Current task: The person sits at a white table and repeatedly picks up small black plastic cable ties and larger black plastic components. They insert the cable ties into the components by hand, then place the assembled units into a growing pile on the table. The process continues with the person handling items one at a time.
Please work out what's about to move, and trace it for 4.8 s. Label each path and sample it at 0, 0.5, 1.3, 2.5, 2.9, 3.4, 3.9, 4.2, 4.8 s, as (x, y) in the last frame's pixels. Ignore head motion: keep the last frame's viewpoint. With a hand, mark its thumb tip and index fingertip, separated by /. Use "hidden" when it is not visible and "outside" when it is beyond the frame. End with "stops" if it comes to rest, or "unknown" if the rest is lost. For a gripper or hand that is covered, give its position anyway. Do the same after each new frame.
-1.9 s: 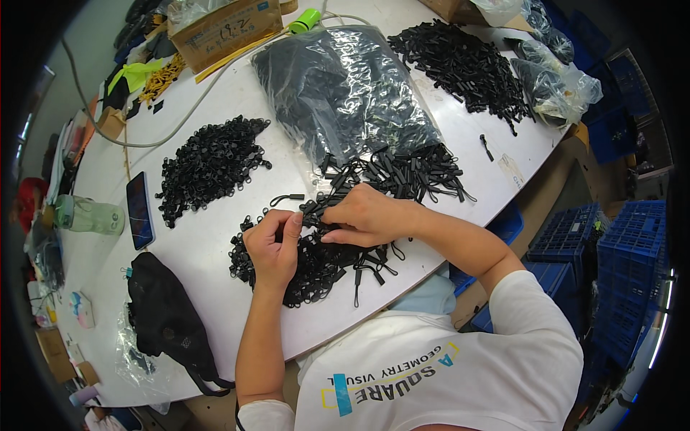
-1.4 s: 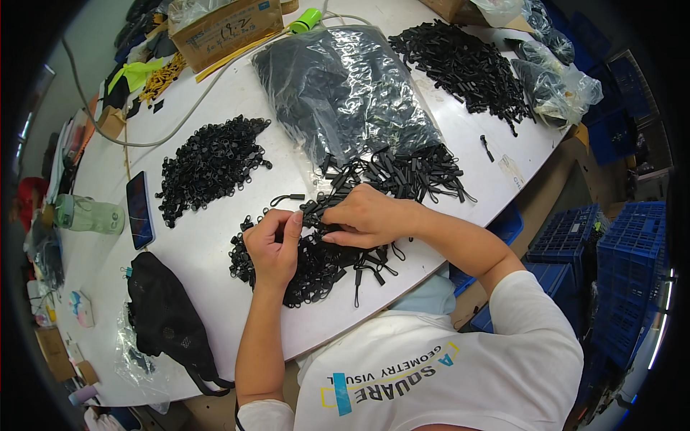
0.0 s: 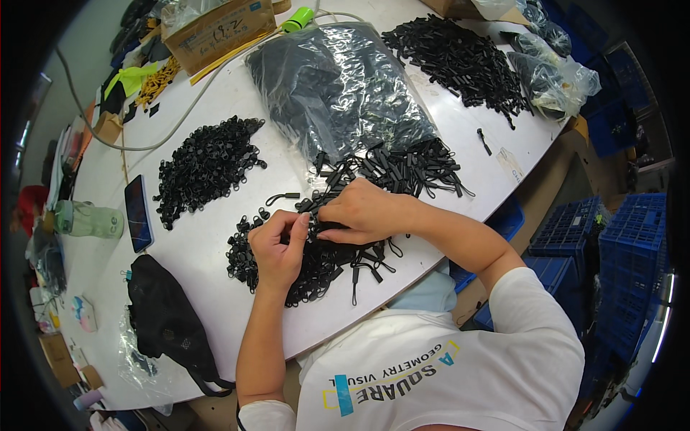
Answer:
left hand: (305, 216)/(300, 223) (303, 215)/(299, 224) (307, 216)/(302, 224) (303, 215)/(299, 224) (303, 215)/(299, 224) (301, 214)/(297, 224) (292, 210)/(291, 222) stops

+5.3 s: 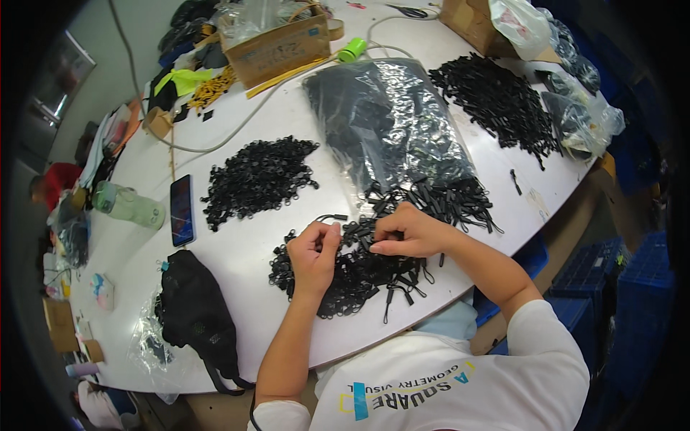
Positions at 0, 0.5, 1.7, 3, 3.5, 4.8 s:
left hand: (336, 226)/(335, 239) (288, 226)/(295, 215) (328, 245)/(333, 216) (339, 236)/(346, 242) (344, 240)/(350, 239) (346, 240)/(349, 246)
right hand: (375, 252)/(388, 246) (383, 242)/(390, 238) (396, 193)/(386, 182) (400, 212)/(392, 203) (393, 211)/(392, 208) (395, 213)/(390, 209)

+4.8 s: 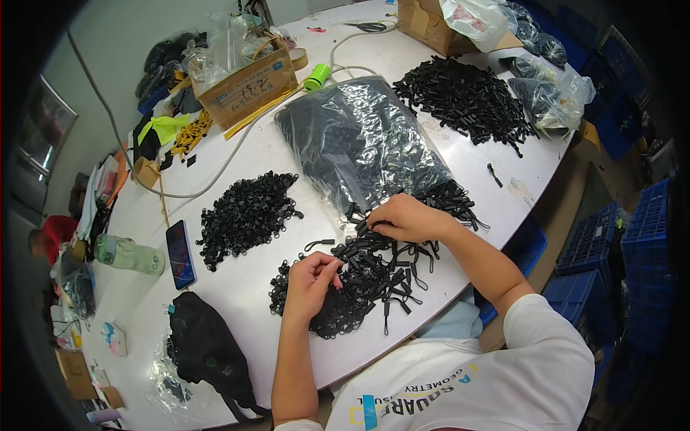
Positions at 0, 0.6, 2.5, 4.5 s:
right hand: (379, 229)/(374, 226) (382, 230)/(374, 231) (370, 242)/(373, 231) (372, 229)/(373, 235)

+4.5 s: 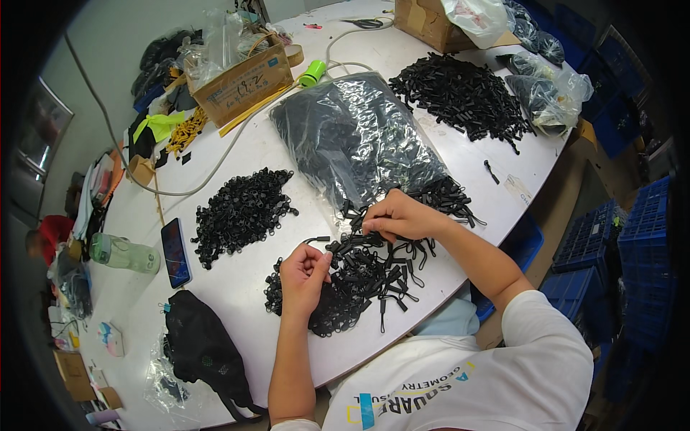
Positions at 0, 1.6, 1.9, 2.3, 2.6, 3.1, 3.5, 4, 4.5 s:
small black plastic component: hidden hidden hidden hidden hidden hidden (318, 248) (314, 249) (333, 254)
black looped pull tie: hidden hidden hidden hidden (359, 236) (357, 237) (326, 246) (332, 254) (344, 258)
right hand: (367, 226)/(369, 232) (360, 241)/(372, 238) (360, 249)/(381, 241) (363, 236)/(375, 234) (362, 242)/(372, 237) (360, 240)/(366, 235) (337, 250)/(338, 242) (342, 259)/(334, 250) (344, 267)/(346, 261)

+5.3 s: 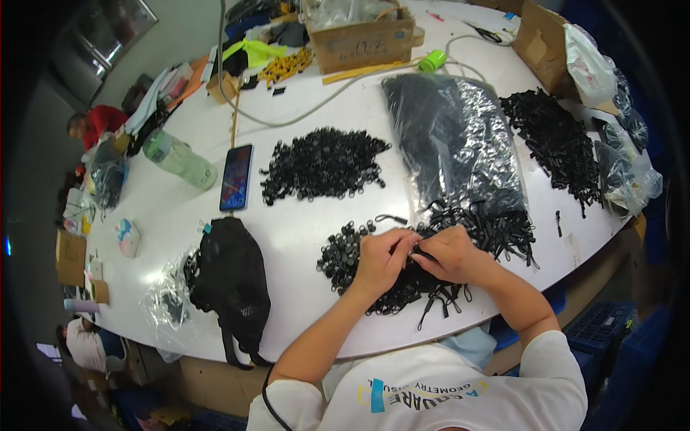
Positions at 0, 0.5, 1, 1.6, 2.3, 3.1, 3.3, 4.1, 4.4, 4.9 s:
small black plastic component: (414, 241) (408, 234) (408, 236) (410, 235) (397, 222) (414, 233) (427, 247) (412, 257) (404, 252) hidden
black looped pull tie: (420, 251) (420, 249) (410, 243) (411, 240) (409, 234) (426, 239) (433, 251) (417, 260) (410, 253) hidden
left hand: (411, 235)/(414, 236) (406, 238)/(412, 229) (399, 242)/(408, 232) (407, 242)/(410, 230) (395, 223)/(394, 220) (411, 236)/(412, 234) (424, 250)/(424, 246) (406, 259)/(397, 261) (381, 241)/(372, 249) (381, 234)/(376, 239)
right hand: (416, 258)/(427, 253) (414, 255)/(418, 247) (410, 251)/(415, 241) (412, 246)/(418, 240) (406, 244)/(419, 238) (418, 247)/(429, 242) (420, 253)/(433, 250) (418, 270)/(428, 263) (410, 262)/(423, 255) (543, 150)/(534, 154)

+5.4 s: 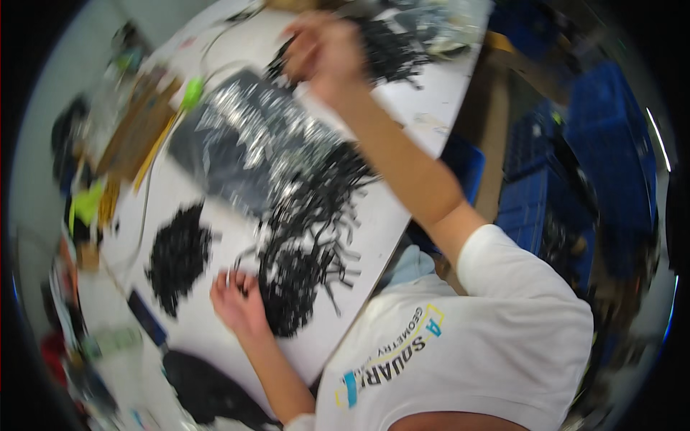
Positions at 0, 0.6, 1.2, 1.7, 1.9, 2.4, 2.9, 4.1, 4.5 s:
black looped pull tie: hidden hidden hidden hidden hidden hidden hidden (272, 212) (256, 235)
small black plastic component: hidden hidden hidden hidden hidden hidden hidden (232, 235) (248, 237)
left hand: (211, 281)/(221, 279) (237, 270)/(237, 259) (242, 269)/(243, 254) (235, 273)/(236, 274) (227, 273)/(225, 274) (237, 269)/(238, 263) (240, 265)/(239, 261) (230, 236)/(226, 236) (244, 237)/(240, 243)
right hand: (299, 27)/(289, 36) (298, 188)/(298, 167) (313, 188)/(319, 184) (295, 195)/(311, 190) (294, 197)/(308, 192) (312, 172)/(332, 178) (317, 175)/(331, 179) (277, 210)/(283, 219) (267, 240)/(264, 234)

